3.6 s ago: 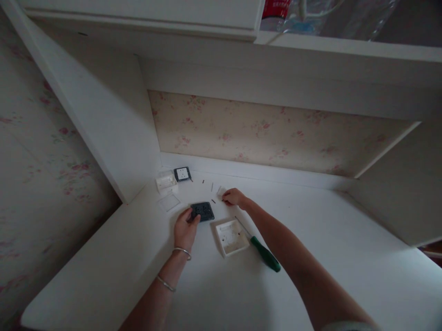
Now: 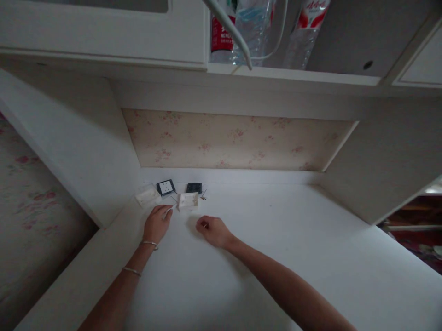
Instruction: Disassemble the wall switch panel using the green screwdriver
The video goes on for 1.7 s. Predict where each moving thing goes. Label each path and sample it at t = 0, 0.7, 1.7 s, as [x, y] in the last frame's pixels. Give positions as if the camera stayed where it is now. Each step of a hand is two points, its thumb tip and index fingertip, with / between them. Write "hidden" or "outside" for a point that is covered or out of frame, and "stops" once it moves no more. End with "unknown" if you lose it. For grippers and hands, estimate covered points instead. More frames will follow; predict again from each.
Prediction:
green screwdriver: [248, 253] [248, 253] [185, 267]
thin translucent switch frame: [168, 203] [168, 218] [168, 218]
left hand: [172, 210]/[174, 206] [210, 273]/[213, 262] [198, 294]/[187, 271]
right hand: [199, 226]/[197, 227] outside [208, 301]/[201, 278]

